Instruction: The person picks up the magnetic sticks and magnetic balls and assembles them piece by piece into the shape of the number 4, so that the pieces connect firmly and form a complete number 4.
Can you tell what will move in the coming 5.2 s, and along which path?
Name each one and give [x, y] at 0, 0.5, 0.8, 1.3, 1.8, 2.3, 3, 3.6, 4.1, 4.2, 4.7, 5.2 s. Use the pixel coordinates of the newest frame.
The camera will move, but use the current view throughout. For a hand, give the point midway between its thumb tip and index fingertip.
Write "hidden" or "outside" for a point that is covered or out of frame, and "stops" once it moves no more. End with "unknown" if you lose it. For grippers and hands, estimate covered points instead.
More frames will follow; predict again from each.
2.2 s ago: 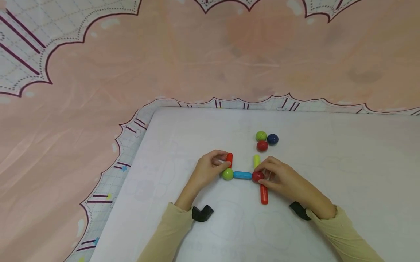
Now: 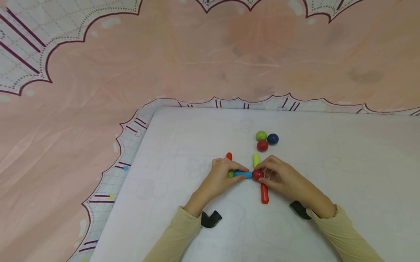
red magnetic ball: [262, 146] [262, 146] [262, 146] [262, 146] [262, 146] [262, 146] [262, 146] [261, 146] [259, 146] [258, 147] [255, 147] [253, 147]
left hand: [243, 174] [244, 174] [243, 174] [235, 170] [231, 168] [228, 165] [228, 166] [239, 170] [243, 175] stops
right hand: [253, 177] [258, 182] [258, 181] [257, 178] [255, 176] [257, 172] [259, 148] [257, 146] [255, 146] [254, 146] [251, 147] [248, 147]

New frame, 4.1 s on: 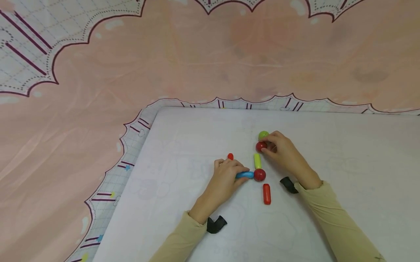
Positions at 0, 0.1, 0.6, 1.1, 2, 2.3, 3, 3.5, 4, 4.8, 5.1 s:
dark blue magnetic ball: [275, 139] [275, 139] [275, 139] [275, 139] [275, 139] [275, 139] [274, 141] [275, 141] [275, 142] [250, 144] [242, 145]
left hand: [244, 176] [244, 176] [245, 176] [244, 176] [236, 169] [229, 165] [227, 166] [229, 166] [229, 167] [227, 175] [226, 175]
right hand: [257, 147] [256, 147] [253, 147] [251, 148] [266, 140] [271, 139] [270, 141] [271, 141] [271, 141] [244, 145] [236, 146]

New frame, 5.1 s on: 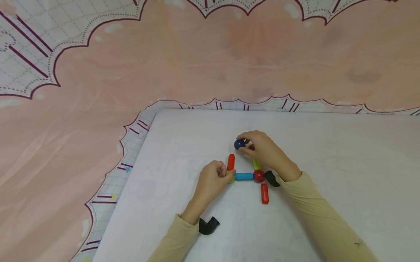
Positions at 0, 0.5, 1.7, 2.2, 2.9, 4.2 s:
dark blue magnetic ball: [240, 145] [235, 148] [210, 152] [212, 153] [214, 151] [224, 150]
left hand: [225, 175] [225, 176] [210, 151] [212, 151] [214, 149] [219, 148]
right hand: [234, 146] [229, 149] [226, 159] [223, 166] stops

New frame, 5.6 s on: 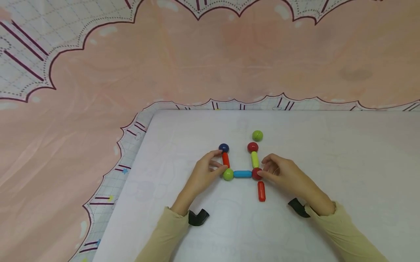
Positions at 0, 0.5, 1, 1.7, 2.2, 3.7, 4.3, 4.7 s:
left hand: [221, 159] [224, 161] [226, 162] [234, 169] [239, 173] [238, 174] stops
right hand: [256, 170] [254, 171] [258, 171] [258, 191] [256, 193] [258, 167] [259, 150] [256, 143]

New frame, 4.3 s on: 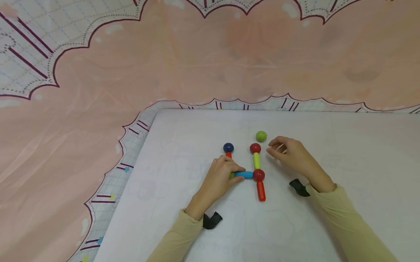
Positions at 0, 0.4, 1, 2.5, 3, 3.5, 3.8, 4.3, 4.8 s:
red magnetic stick: [228, 155] [228, 155] [228, 155] [228, 155] [231, 150] stops
green magnetic ball: [232, 175] [232, 175] [232, 175] [232, 175] [234, 170] [235, 166] hidden hidden hidden
light blue magnetic stick: [244, 175] [244, 175] [244, 175] [244, 173] [246, 170] [247, 166] stops
red magnetic ball: [259, 175] [259, 175] [259, 175] [259, 175] [260, 170] stops
yellow magnetic stick: [257, 161] [257, 161] [257, 161] [257, 161] [258, 156] [260, 152] stops
red magnetic stick: [261, 191] [261, 191] [261, 191] [261, 191] [262, 185] [263, 182] stops
red magnetic ball: [255, 148] [255, 148] [255, 148] [255, 148] [256, 143] [258, 141] stops
dark blue magnetic ball: [228, 148] [228, 148] [228, 148] [228, 148] [230, 143] stops
green magnetic ball: [261, 136] [261, 136] [261, 136] [263, 135] [265, 139] [271, 148] [275, 157] [277, 175] [276, 192]
left hand: [240, 175] [240, 175] [241, 175] [241, 174] [242, 170] [244, 165] [246, 167] stops
right hand: [264, 151] [260, 144] [259, 138] [258, 136] [260, 141] [266, 149] [270, 159] [272, 176] [269, 194]

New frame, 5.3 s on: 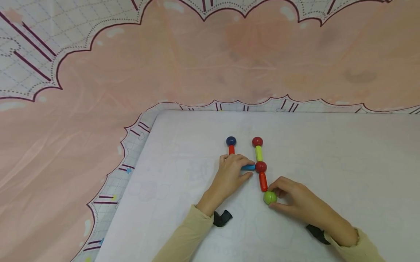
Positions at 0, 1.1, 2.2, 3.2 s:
left hand: [249, 169] [263, 183] [241, 169] [234, 168]

